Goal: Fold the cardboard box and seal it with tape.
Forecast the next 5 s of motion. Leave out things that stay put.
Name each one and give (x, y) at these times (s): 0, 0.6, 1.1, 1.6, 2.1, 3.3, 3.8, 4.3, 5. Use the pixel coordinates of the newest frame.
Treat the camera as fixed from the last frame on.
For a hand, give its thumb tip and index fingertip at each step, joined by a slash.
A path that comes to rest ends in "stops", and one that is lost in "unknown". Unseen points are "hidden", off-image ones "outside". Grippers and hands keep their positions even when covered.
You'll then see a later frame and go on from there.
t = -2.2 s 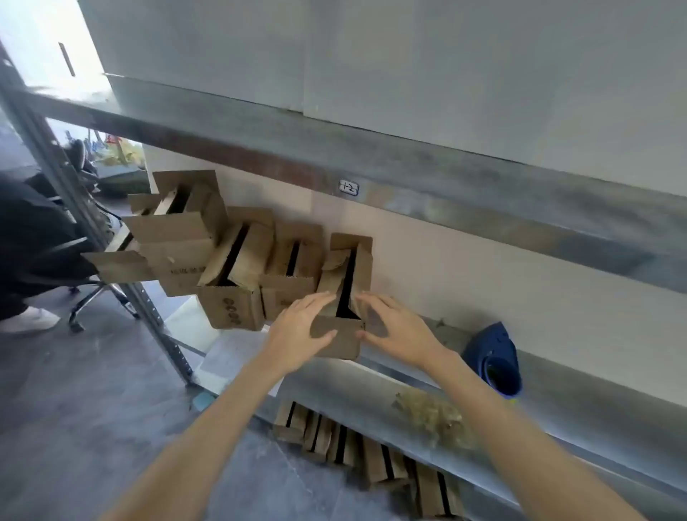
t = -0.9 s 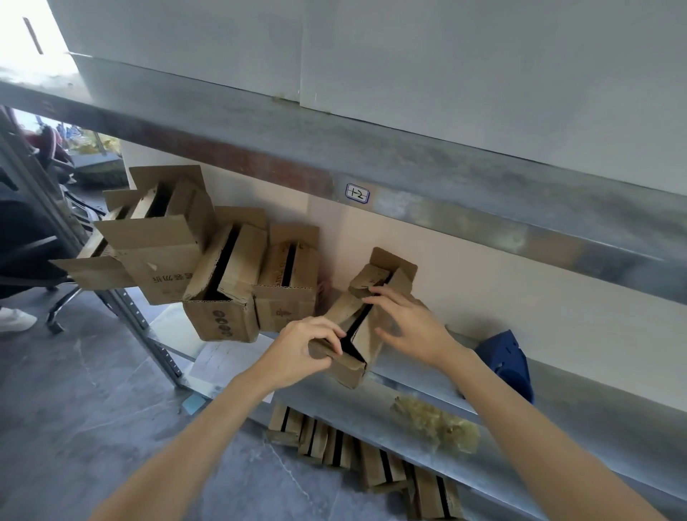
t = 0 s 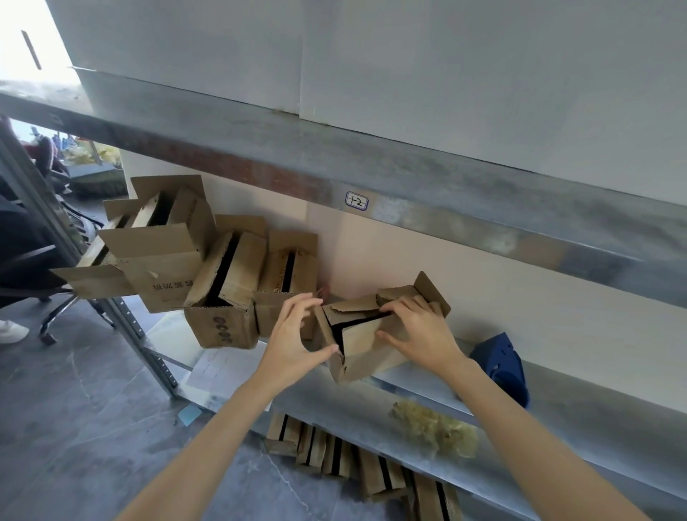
small cardboard box with white label: (370, 335) (406, 339) (410, 339) (413, 341) (417, 342) (418, 336) (419, 338) (413, 341) (413, 340)
left hand: (338, 347)/(325, 301) (362, 321)/(363, 283) (381, 306)/(377, 281) (381, 317)/(376, 282) (379, 331)/(377, 292) (377, 343)/(373, 293) (387, 342)/(386, 307) (374, 327)/(366, 301) (377, 329)/(370, 307)
right hand: (377, 330)/(383, 311) (418, 330)/(415, 323) (426, 334)/(419, 324) (459, 325)/(457, 318) (459, 342)/(459, 351) (460, 323)/(460, 305) (459, 323)/(452, 310) (455, 348)/(459, 312) (451, 346)/(450, 324)

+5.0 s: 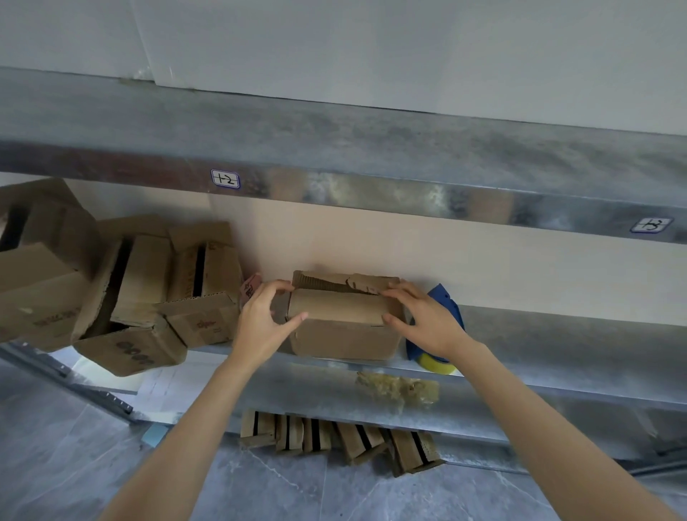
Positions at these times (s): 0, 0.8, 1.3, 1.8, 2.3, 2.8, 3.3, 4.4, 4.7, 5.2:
small cardboard box with white label: (346, 316) (344, 315) (344, 320) (342, 321) (331, 313) (328, 320) (342, 313) (352, 312) (353, 311) (358, 311)
left hand: (306, 313)/(294, 291) (334, 324)/(318, 302) (347, 347)/(326, 306) (328, 340)/(326, 319) (343, 355)/(314, 310) (307, 347)/(304, 310) (323, 316)/(318, 288) stops
right hand: (385, 313)/(382, 290) (381, 325)/(385, 297) (351, 348)/(356, 312) (374, 348)/(354, 315) (348, 345)/(343, 318) (360, 327)/(360, 289) (375, 322)/(378, 300) (415, 339)/(429, 307) (427, 343)/(432, 309) (431, 342)/(432, 305)

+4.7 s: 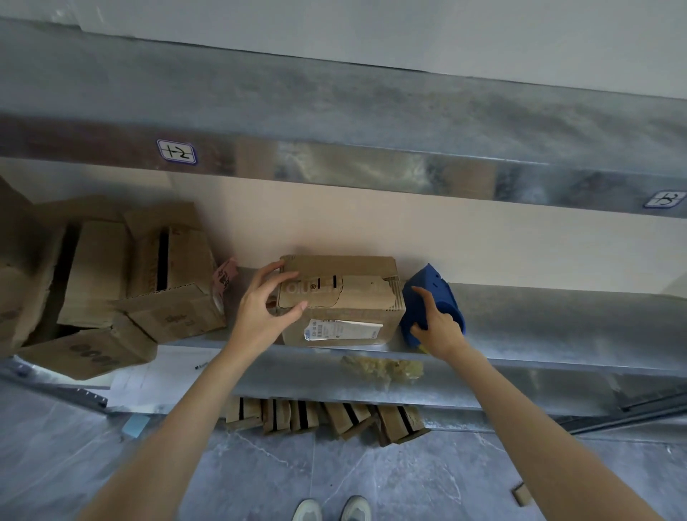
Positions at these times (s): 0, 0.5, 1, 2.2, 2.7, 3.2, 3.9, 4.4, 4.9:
small cardboard box with white label: (340, 301) (341, 300) (341, 301) (339, 303) (342, 312) (336, 317) stops
blue tape dispenser: (432, 307) (433, 307) (434, 307) (369, 257) (334, 271) (333, 264) (343, 288) (335, 299) (336, 306)
left hand: (305, 303)/(301, 275) (305, 303)/(301, 275) (304, 303)/(301, 275) (316, 303)/(310, 275) (314, 303)/(300, 271) (307, 293)/(300, 269) (292, 264)/(311, 251) (296, 273)/(316, 261) (301, 281)/(316, 266)
right hand: (416, 324)/(420, 289) (419, 323)/(419, 285) (422, 323)/(420, 293) (361, 258)/(363, 230) (330, 285)/(316, 256) (323, 272)/(316, 243) (343, 297)/(321, 270) (335, 311)/(311, 288) (332, 318)/(314, 289)

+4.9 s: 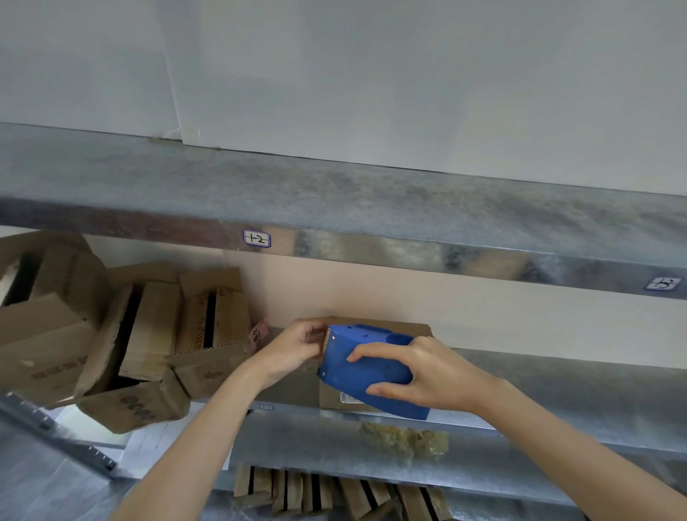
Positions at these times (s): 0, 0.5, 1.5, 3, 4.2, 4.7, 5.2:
blue tape dispenser: (374, 370) (370, 361) (408, 350) (441, 361) (430, 350) (440, 334) (454, 333)
left hand: (334, 344)/(349, 329) (324, 340)/(340, 323) (313, 321)/(316, 298) (314, 321)/(316, 305) (306, 319)/(307, 299) (286, 324)/(283, 303) (334, 340)/(311, 306)
right hand: (368, 381)/(351, 352) (372, 374)/(353, 348) (405, 363)/(384, 335) (426, 371)/(414, 336) (420, 352)/(410, 326) (432, 342)/(412, 315) (444, 334)/(425, 312)

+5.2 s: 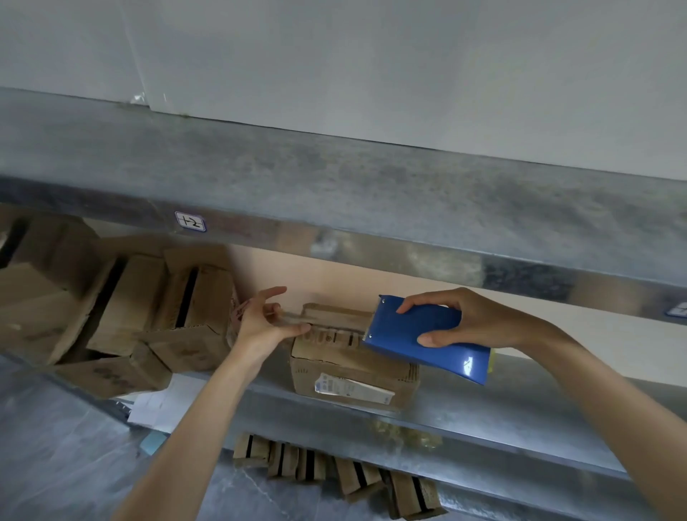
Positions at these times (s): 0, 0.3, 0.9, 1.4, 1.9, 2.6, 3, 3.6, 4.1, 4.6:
blue tape dispenser: (428, 338) (422, 337) (416, 337) (416, 339) (414, 341) (414, 341) (414, 341) (416, 343) (441, 341) (465, 344)
left hand: (308, 329)/(289, 292) (310, 337)/(287, 290) (294, 319)/(286, 297) (286, 317)/(278, 305) (294, 326)/(293, 319) (295, 330)/(293, 324) (296, 318)/(293, 312) (354, 379)/(337, 306) (355, 377)/(339, 306) (357, 378)/(344, 306)
right hand: (417, 338)/(399, 312) (409, 338)/(394, 313) (397, 338)/(384, 315) (398, 341)/(384, 319) (395, 343)/(382, 319) (394, 343)/(381, 319) (395, 341)/(381, 320) (400, 337)/(385, 320) (428, 338)/(404, 317) (461, 342)/(430, 323)

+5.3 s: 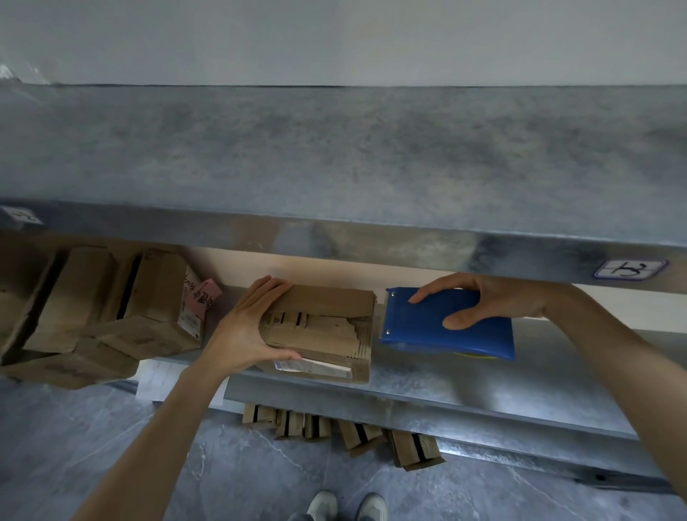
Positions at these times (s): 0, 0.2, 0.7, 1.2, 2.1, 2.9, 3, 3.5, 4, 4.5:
small cardboard box with white label: (319, 332) (318, 332) (320, 332) (316, 336) (305, 343) (305, 338) (305, 338) (304, 339) (296, 336) (289, 336)
blue tape dispenser: (448, 323) (459, 324) (464, 337) (432, 337) (417, 334) (421, 335) (417, 335) (423, 337) stops
left hand: (304, 355)/(293, 282) (303, 355)/(292, 281) (305, 355)/(294, 281) (304, 355)/(293, 282) (302, 359)/(290, 285) (303, 357)/(289, 283) (302, 357)/(289, 283) (302, 359)/(288, 283) (299, 359)/(290, 287) (292, 360)/(301, 297)
right hand: (440, 323)/(413, 300) (451, 325)/(425, 302) (449, 337)/(424, 316) (411, 335)/(393, 319) (394, 328)/(389, 303) (404, 341)/(412, 303) (403, 340)/(412, 297) (360, 297)/(372, 269) (335, 307)/(346, 277) (317, 335)/(309, 305)

